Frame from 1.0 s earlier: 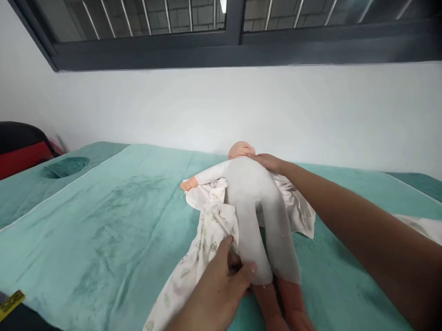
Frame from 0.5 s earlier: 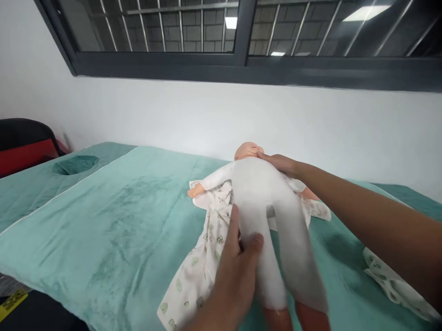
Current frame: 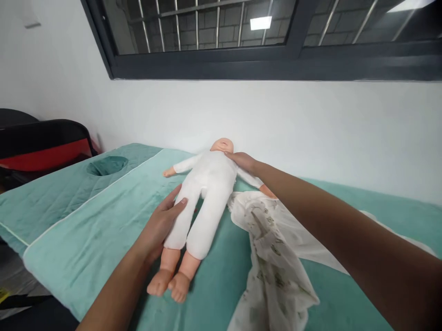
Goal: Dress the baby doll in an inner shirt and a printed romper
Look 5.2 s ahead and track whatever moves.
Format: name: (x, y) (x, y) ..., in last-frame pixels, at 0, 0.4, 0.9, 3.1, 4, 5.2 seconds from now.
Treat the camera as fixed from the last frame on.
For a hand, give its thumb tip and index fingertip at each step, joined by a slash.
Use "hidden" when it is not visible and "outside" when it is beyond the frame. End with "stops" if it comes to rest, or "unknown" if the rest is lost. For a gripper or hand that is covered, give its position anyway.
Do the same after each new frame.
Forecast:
white baby garment with olive-green print: (271, 248) (271, 248) (334, 317) hidden hidden hidden
left hand: (191, 198)/(186, 187) (177, 210)/(173, 192) (308, 293)/(342, 256) unknown
right hand: (225, 152)/(227, 161) (246, 176)/(256, 184) (368, 316)/(360, 307) unknown

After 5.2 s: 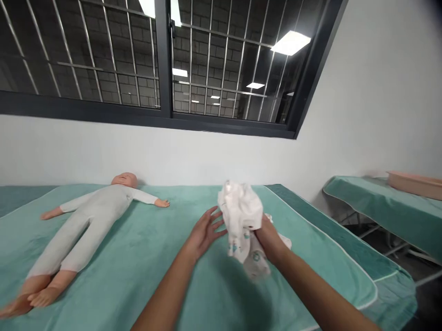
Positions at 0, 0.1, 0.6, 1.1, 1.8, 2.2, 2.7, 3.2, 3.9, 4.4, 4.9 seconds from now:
white long-sleeved baby shirt with teal print: (214, 228) (213, 227) (172, 237) (181, 231) (222, 263) (220, 277) (212, 243) (204, 254) (191, 234) stops
crumpled white printed romper: (282, 239) (282, 239) (274, 222) (268, 219) stops
left hand: (215, 213)/(220, 209) (200, 219)/(207, 214) (162, 224)/(167, 224) (166, 212)/(173, 211) (175, 228)/(175, 217) (198, 253)/(191, 253) (167, 227)/(166, 238) (135, 235)/(132, 238) (164, 207)/(160, 204) (179, 217)/(176, 208) (178, 216)/(177, 210)

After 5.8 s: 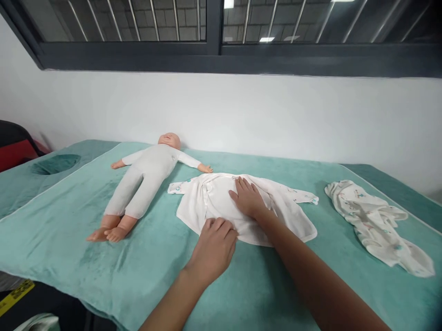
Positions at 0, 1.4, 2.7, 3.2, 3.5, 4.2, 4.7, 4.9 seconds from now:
left hand: (234, 239)/(238, 239) (198, 243)/(214, 237) (191, 239)/(202, 246) (227, 195)/(226, 190) (223, 189)/(218, 184) (223, 193)/(220, 185) (220, 204)/(219, 195) (219, 203)/(219, 194)
right hand: (232, 192)/(237, 180) (227, 267)/(218, 238) (243, 197)/(248, 187) (245, 198)/(246, 188) (245, 196)/(249, 186) (229, 193)/(233, 182) (222, 195)/(224, 182) (222, 189)/(225, 177)

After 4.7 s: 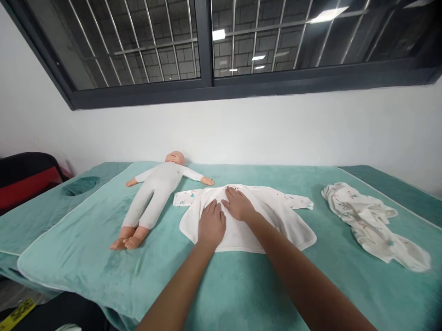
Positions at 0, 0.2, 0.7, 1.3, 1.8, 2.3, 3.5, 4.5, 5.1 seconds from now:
baby doll: (159, 184) (159, 184) (159, 184) (159, 184) (159, 184) (159, 184) (174, 174) (243, 206) (239, 205)
left hand: (220, 211)/(219, 203) (219, 210)/(219, 202) (216, 213)/(218, 206) (214, 215)/(217, 208) (218, 217)/(219, 209) (203, 219)/(208, 205) (165, 167)/(175, 171) (224, 194)/(229, 200) (213, 200)/(220, 194)
right hand: (222, 202)/(224, 191) (222, 197)/(225, 187) (236, 199)/(242, 190) (243, 213)/(249, 201) (245, 236)/(250, 218) (236, 255)/(239, 228) (182, 147)/(194, 155) unknown

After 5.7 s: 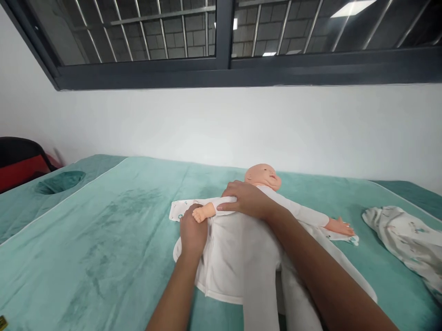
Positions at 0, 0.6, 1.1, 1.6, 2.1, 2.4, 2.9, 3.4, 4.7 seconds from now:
baby doll: (269, 244) (271, 243) (275, 240) (268, 240) (261, 245) (263, 254) (263, 254) (263, 254) (267, 259)
white long-sleeved baby shirt with teal print: (224, 253) (222, 254) (219, 255) (299, 264) (301, 266) (245, 230) (232, 230) (237, 237) (281, 256)
left hand: (201, 213)/(206, 212) (213, 211)/(213, 214) (218, 211)/(215, 213) (223, 194)/(224, 198) (260, 203)/(259, 206) (267, 214)/(271, 213) (231, 262)/(231, 253) (228, 305)/(233, 304) (311, 234)/(309, 230)
right hand: (220, 205)/(224, 205) (225, 205)/(233, 204) (280, 179)/(282, 193) (273, 186)/(278, 202) (263, 187)/(256, 196) (271, 190)/(269, 204) (254, 211)/(250, 198) (270, 197)/(271, 208) (313, 229)/(313, 220)

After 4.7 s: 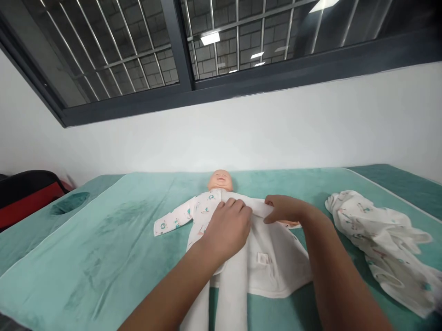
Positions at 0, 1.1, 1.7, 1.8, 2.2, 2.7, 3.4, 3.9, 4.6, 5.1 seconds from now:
baby doll: (221, 246) (204, 239) (216, 240) (216, 239) (215, 248) stops
white long-sleeved baby shirt with teal print: (257, 248) (249, 242) (255, 220) (248, 215) (217, 225) (209, 231) (206, 236) (209, 235) (210, 235) (204, 235)
left hand: (248, 220)/(251, 218) (229, 193)/(235, 192) (249, 202)/(250, 190) (248, 195)/(248, 191) (209, 188)/(212, 189) (208, 204)/(209, 199) (188, 277)/(193, 272) (178, 271)/(178, 260) (174, 279)/(181, 262) (195, 268)/(202, 268)
right hand: (268, 218)/(270, 210) (263, 197)/(267, 199) (246, 178)/(246, 181) (238, 186)/(236, 181) (222, 222)/(218, 222) (218, 239)/(219, 227) (241, 297)/(240, 292) (247, 280)/(252, 284) (262, 303)/(258, 281) (226, 291)/(208, 265)

